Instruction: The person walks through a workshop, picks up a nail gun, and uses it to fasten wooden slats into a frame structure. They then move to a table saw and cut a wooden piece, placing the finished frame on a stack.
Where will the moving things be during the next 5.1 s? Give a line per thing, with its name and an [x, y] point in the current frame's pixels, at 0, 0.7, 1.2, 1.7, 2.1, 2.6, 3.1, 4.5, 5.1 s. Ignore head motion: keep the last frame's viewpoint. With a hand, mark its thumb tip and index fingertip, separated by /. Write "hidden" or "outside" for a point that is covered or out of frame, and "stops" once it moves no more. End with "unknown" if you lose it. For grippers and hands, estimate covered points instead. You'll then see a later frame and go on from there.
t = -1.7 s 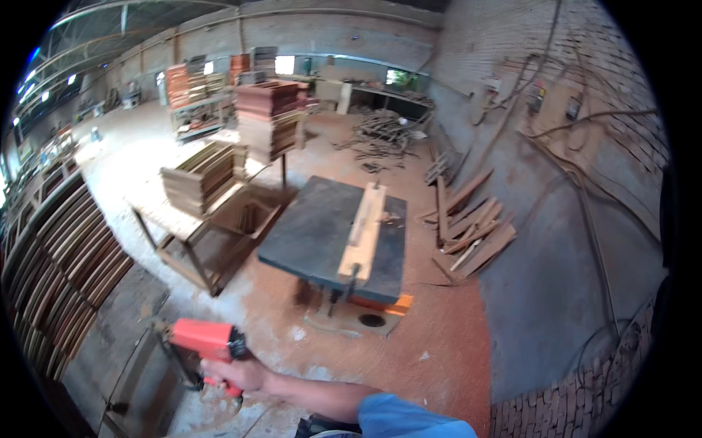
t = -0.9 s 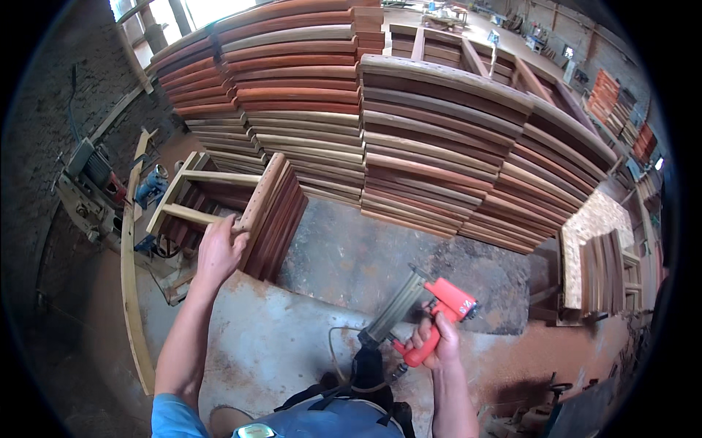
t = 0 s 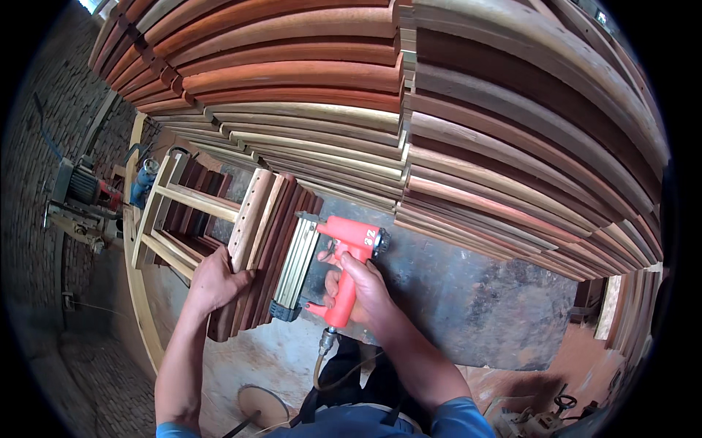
red pneumatic nail gun: [335, 258] [323, 237] [320, 237] [320, 238] [319, 239] [318, 269] [307, 265] [299, 293] [298, 293]
tan air hose with metal coupler: [318, 378] [309, 357] [310, 356] [308, 357] [305, 358] [304, 375] [298, 373] [294, 386] [292, 386]
left hand: [248, 273]/[234, 262] [245, 260]/[237, 262] [246, 259]/[235, 263] [246, 259]/[236, 263] [248, 263]/[238, 261] [246, 261]/[238, 263] stops
right hand: [344, 254]/[328, 254] [327, 229]/[311, 236] [323, 230]/[308, 237] [322, 231]/[308, 239] [320, 234]/[307, 239] [321, 267]/[306, 268] [311, 263]/[299, 265] [300, 294]/[289, 293] [298, 294]/[286, 292]

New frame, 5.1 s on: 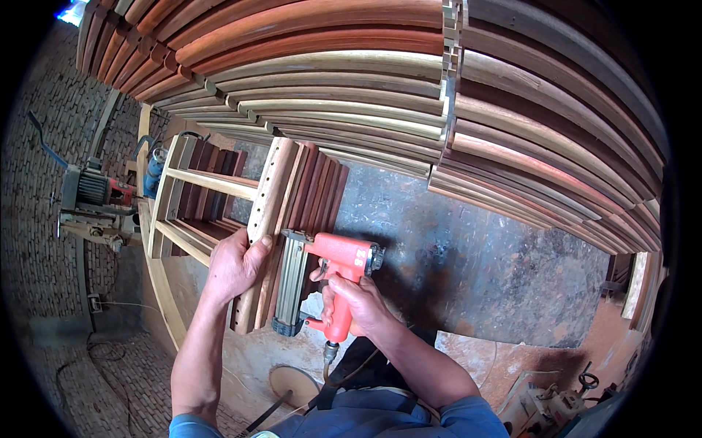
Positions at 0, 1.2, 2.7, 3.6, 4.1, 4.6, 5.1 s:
red pneumatic nail gun: [330, 275] [426, 290] [417, 296] [377, 275] [338, 259] [334, 257] [332, 258]
tan air hose with metal coupler: [328, 379] [373, 381] [391, 383] [376, 374] [346, 364] stops
left hand: [268, 239]/[258, 243] [276, 240]/[246, 232] [279, 199]/[248, 178] [257, 232]/[251, 242] [256, 230]/[252, 247] stops
right hand: [330, 276]/[317, 275] [437, 289]/[414, 291] [423, 301]/[407, 296] [379, 280]/[364, 273] [337, 264]/[325, 259] [333, 263]/[321, 258] [332, 263]/[320, 259]

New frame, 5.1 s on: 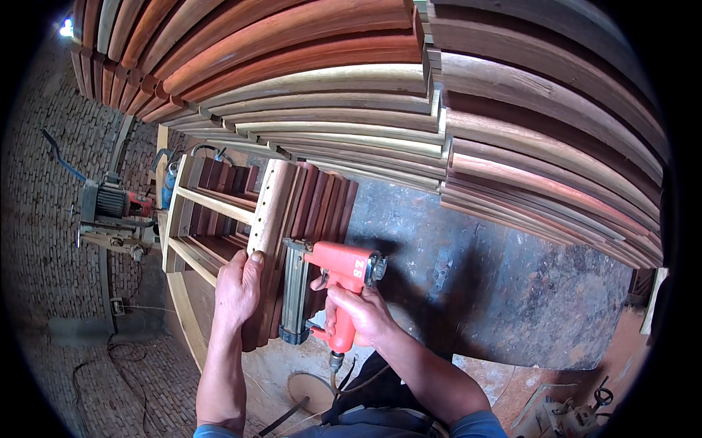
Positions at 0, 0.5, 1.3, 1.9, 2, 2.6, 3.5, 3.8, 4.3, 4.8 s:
red pneumatic nail gun: [331, 283] [353, 275] [350, 222] stops
tan air hose with metal coupler: [337, 389] [344, 388] [352, 349] stops
left hand: [257, 252]/[254, 269] [266, 254]/[253, 265] [278, 245]/[254, 255] stops
right hand: [330, 288]/[319, 283] [350, 279]/[338, 274] [348, 225]/[334, 228] stops

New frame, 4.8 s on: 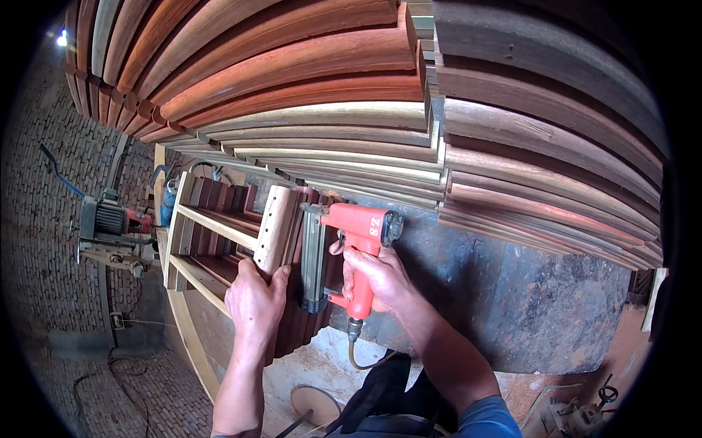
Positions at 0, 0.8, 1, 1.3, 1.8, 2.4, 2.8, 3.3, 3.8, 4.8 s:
red pneumatic nail gun: [350, 241] [430, 313] [459, 327] [494, 371] outside outside hidden hidden hidden hidden
tan air hose with metal coupler: [356, 366] [397, 412] [401, 428] outside outside outside hidden hidden hidden hidden
right hand: [346, 250]/[335, 251] [438, 318]/[423, 311] [461, 327]/[447, 328] [502, 369]/[485, 382] outside outside unknown

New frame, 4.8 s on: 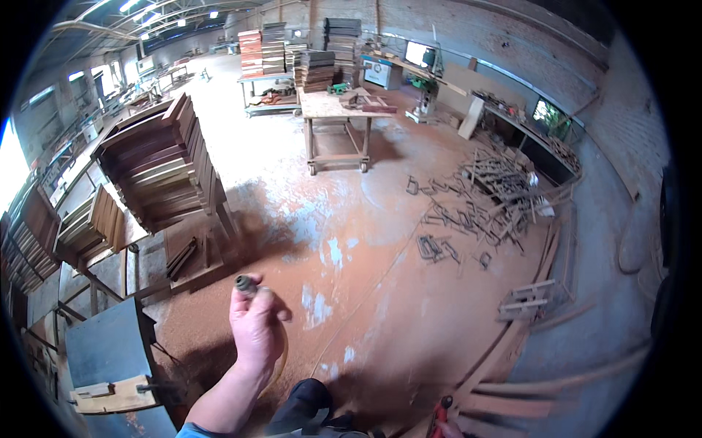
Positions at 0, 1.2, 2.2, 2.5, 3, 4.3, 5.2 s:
red pneumatic nail gun: [442, 418] [369, 170] [313, 108] hidden hidden hidden hidden
tan air hose with metal coupler: [281, 353] [274, 145] [237, 167] [250, 180] [255, 167] [493, 161] [354, 150]
metal air blow gun with long nozzle: hidden [201, 164] [201, 164] [196, 180] [230, 143] [289, 160] [345, 135]
left hand: [269, 291]/[262, 279] [265, 134]/[266, 136] [210, 168]/[217, 170] [204, 183]/[208, 190] [241, 146]/[242, 153] [486, 168]/[489, 167] [351, 145]/[353, 154]
right hand: [433, 410]/[430, 416] [363, 171]/[365, 174] [312, 112]/[311, 107] [313, 110]/[310, 105] [247, 140]/[242, 143] [286, 162]/[287, 163] [337, 144]/[341, 144]

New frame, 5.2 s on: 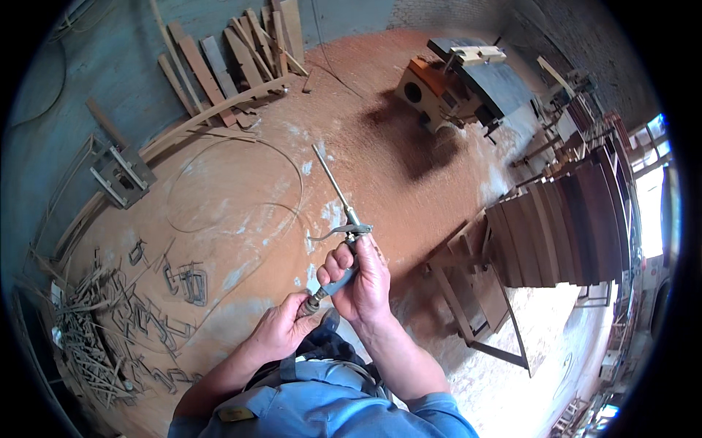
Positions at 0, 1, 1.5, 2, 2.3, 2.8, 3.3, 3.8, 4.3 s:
tan air hose with metal coupler: [307, 309] [382, 343] [432, 380] [455, 412] [474, 409] [485, 402] [430, 432] outside outside
metal air blow gun with long nozzle: [354, 228] [472, 321] [493, 384] [499, 423] [505, 415] [498, 419] outside outside outside
left hand: [315, 319]/[309, 298] [381, 350]/[385, 345] [432, 388]/[433, 381] [454, 417]/[453, 414] [469, 415]/[464, 413] [482, 410]/[481, 410] [429, 398]/[430, 396] [399, 374]/[400, 369] outside
right hand: [366, 236]/[354, 240] [458, 331]/[451, 320] [477, 384]/[462, 386] [485, 419]/[475, 419] [492, 416]/[487, 409] [491, 412]/[488, 407] outside outside outside

